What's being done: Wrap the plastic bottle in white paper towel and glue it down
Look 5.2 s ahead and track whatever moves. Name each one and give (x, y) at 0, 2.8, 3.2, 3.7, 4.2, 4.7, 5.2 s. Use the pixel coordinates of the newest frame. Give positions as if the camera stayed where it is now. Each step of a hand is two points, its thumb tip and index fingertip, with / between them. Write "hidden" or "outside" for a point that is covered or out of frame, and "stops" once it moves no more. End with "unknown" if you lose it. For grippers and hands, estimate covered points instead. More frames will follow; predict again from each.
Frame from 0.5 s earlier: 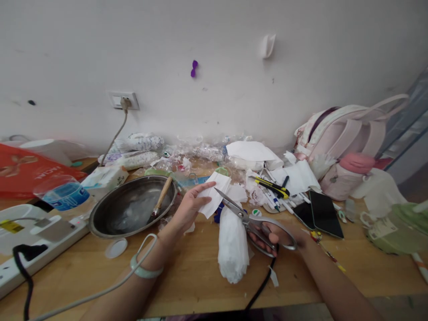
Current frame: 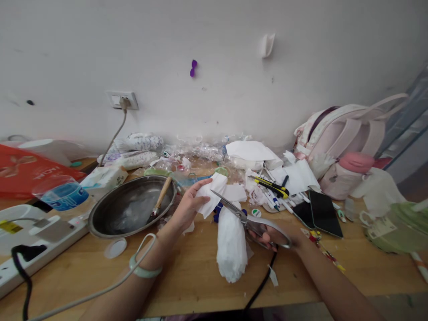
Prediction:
white paper towel sheet: (212, 193) (213, 198) (213, 198) (212, 199) (213, 201) (213, 200) (217, 202)
left hand: (211, 199)/(212, 182) (212, 191)/(209, 191) (216, 195)/(214, 199) (215, 196)/(212, 202) (217, 198)/(215, 203) (215, 196)/(213, 206) (217, 200)/(215, 210)
right hand: (255, 243)/(253, 237) (256, 236)/(252, 246) (257, 235)/(253, 246) (262, 240)/(242, 239) (268, 233)/(250, 241) (276, 235)/(250, 242) (261, 247)/(251, 241)

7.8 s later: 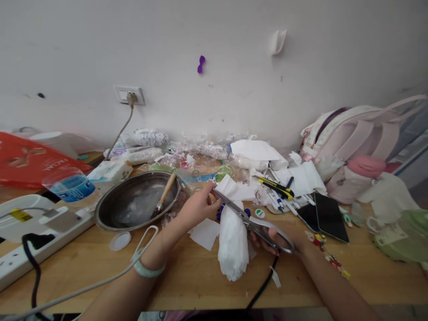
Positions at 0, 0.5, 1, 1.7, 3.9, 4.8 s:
large silver scissors: hidden (256, 220) (264, 206) (259, 210) (256, 217) (253, 217)
white paper towel sheet: (227, 187) (221, 186) (214, 234) (206, 233) hidden hidden
white paper towel strip: (243, 192) (243, 192) (243, 192) (229, 191) (226, 180) (225, 181)
left hand: (223, 202)/(221, 193) (215, 195)/(212, 201) (213, 221)/(210, 227) (221, 195)/(220, 187) (216, 192)/(218, 185) (213, 189)/(214, 188)

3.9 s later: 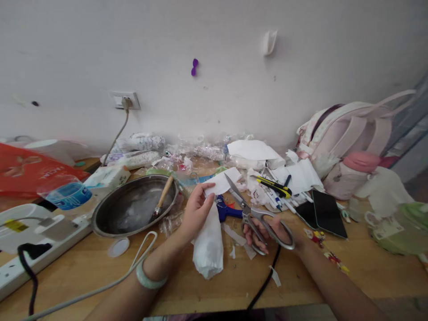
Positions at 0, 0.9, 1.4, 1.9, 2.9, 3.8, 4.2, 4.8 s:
large silver scissors: (253, 217) (250, 217) (247, 219) (248, 218) (249, 211) (270, 193) (269, 197) (271, 203)
white paper towel strip: (221, 181) (220, 183) (214, 185) (218, 189) (220, 188) (201, 174) (203, 174) (204, 172)
left hand: (213, 193)/(214, 186) (209, 191)/(210, 189) (208, 190)/(209, 188) (211, 192)/(212, 192) (211, 193)/(213, 191) (210, 195)/(203, 179) stops
right hand: (276, 218)/(251, 237) (248, 226)/(257, 242) (248, 226)/(250, 240) (275, 218)/(243, 239) (262, 211)/(245, 227) (270, 201)/(270, 200) (266, 198)/(270, 198) (208, 233)/(213, 221)

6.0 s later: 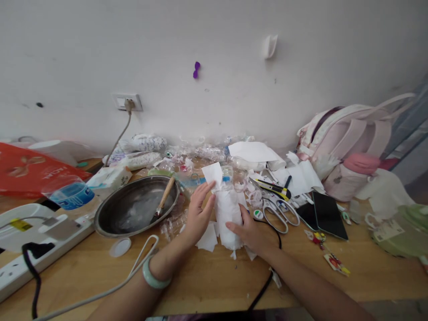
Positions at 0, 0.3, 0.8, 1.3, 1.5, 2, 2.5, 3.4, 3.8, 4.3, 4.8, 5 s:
white paper towel strip: (213, 175) (211, 175) (208, 180) (210, 183) (211, 182) (211, 179) (203, 172) (204, 177) (205, 177) (212, 184) (206, 182) (205, 181)
left hand: (213, 196)/(215, 184) (213, 197)/(215, 185) (210, 193)/(203, 189) (210, 194)/(207, 182) (211, 195)/(207, 181) (214, 197)/(206, 178) (216, 197)/(199, 175) (210, 192)/(197, 177) (208, 194)/(197, 177) (203, 191)/(199, 186) (200, 189)/(197, 180) (201, 189)/(204, 185)

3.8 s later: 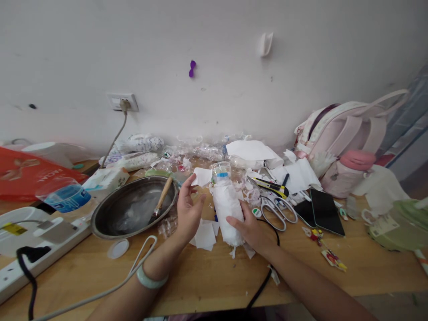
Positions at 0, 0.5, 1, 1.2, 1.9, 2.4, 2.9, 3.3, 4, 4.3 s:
white paper towel strip: (202, 177) (209, 184) (203, 181) (202, 180) (201, 179) (199, 179) (203, 180) (201, 180) stops
left hand: (206, 194)/(194, 177) (200, 190)/(196, 186) (198, 188)/(194, 179) (198, 188)/(201, 184) (199, 187)/(196, 178) (197, 187)/(200, 180) (204, 191)/(202, 179) stops
right hand: (227, 217)/(230, 201) (225, 220)/(229, 201) (223, 221)/(229, 201) (223, 222)/(229, 201) (223, 222)/(229, 201) (223, 222)/(228, 200) (223, 223)/(228, 201) (221, 225)/(228, 202) (221, 226)/(227, 203) (220, 228)/(227, 203)

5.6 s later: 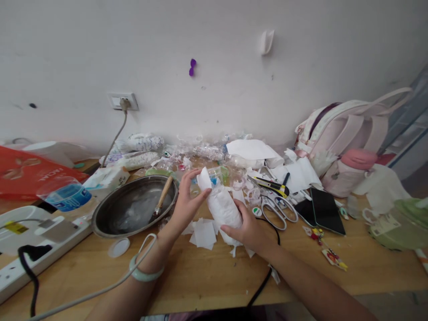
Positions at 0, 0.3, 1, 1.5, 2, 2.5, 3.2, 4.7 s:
white paper towel strip: (204, 179) (204, 179) (207, 177) (208, 176) (214, 170) (217, 169) (217, 170) (214, 172)
left hand: (210, 189)/(202, 172) (209, 189)/(202, 171) (209, 189)/(203, 171) (206, 188)/(203, 170) (196, 183)/(201, 183) (192, 183)/(199, 191) (197, 184)/(201, 192) (202, 190)/(202, 205)
right hand: (223, 227)/(229, 201) (222, 228)/(229, 201) (224, 227)/(226, 204) (226, 225)/(224, 206) (234, 217)/(226, 204) (235, 212)/(227, 203) (234, 212)/(228, 204) (231, 215)/(225, 204)

